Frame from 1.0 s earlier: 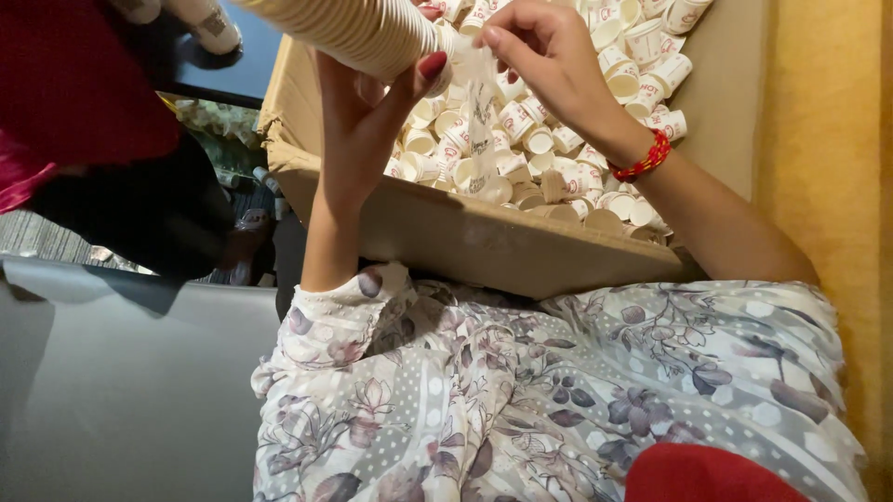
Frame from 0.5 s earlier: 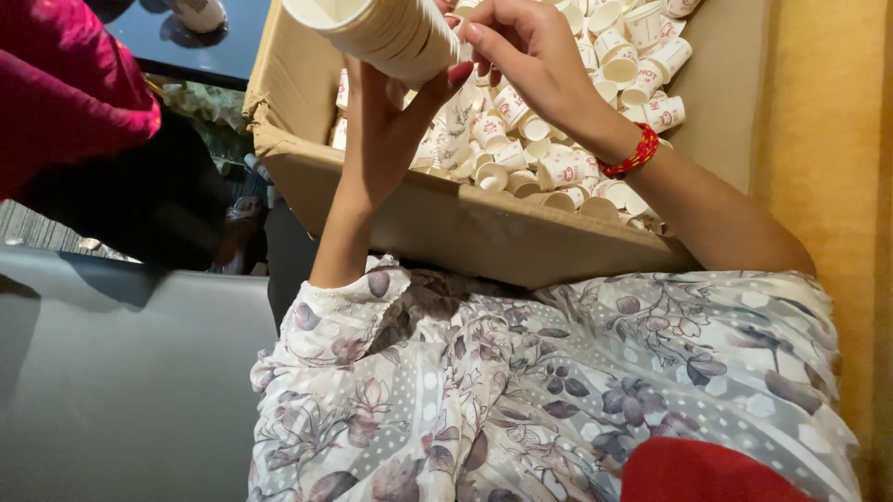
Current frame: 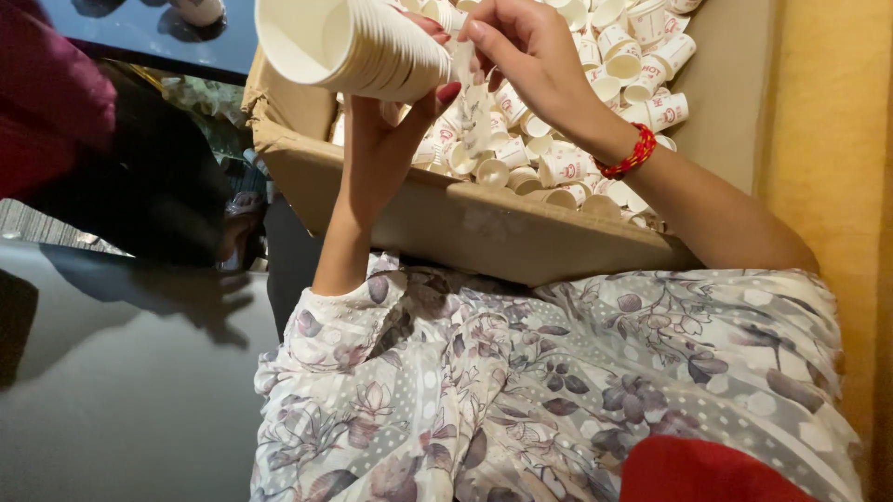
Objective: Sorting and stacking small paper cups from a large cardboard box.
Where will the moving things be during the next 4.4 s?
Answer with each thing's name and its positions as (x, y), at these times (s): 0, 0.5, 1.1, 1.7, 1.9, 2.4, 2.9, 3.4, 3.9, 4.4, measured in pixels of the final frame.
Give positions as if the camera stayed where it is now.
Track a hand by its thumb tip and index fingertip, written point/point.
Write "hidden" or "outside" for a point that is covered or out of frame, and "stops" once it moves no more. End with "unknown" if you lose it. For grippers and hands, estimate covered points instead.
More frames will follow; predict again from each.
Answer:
tall stack of white paper cups: (363, 49) (366, 47) (367, 46) (382, 46) (391, 45) (417, 27) outside outside outside outside
clear printed plastic sleeve: (472, 100) (472, 102) (451, 113) hidden hidden hidden hidden hidden hidden hidden
left hand: (446, 91)/(425, 41) (447, 94)/(430, 42) (431, 91)/(414, 39) (438, 92)/(416, 41) (445, 91)/(423, 38) (453, 83)/(401, 5) (436, 96)/(425, 37) (454, 108)/(439, 27) (430, 83)/(439, 36) (442, 81)/(432, 56)
right hand: (476, 27)/(466, 44) (467, 32)/(458, 46) (450, 65)/(442, 42) (453, 73)/(435, 57) (455, 67)/(432, 49) (438, 106)/(424, 42) (442, 81)/(442, 29) (443, 91)/(437, 35) (456, 79)/(454, 29) (465, 71)/(469, 22)

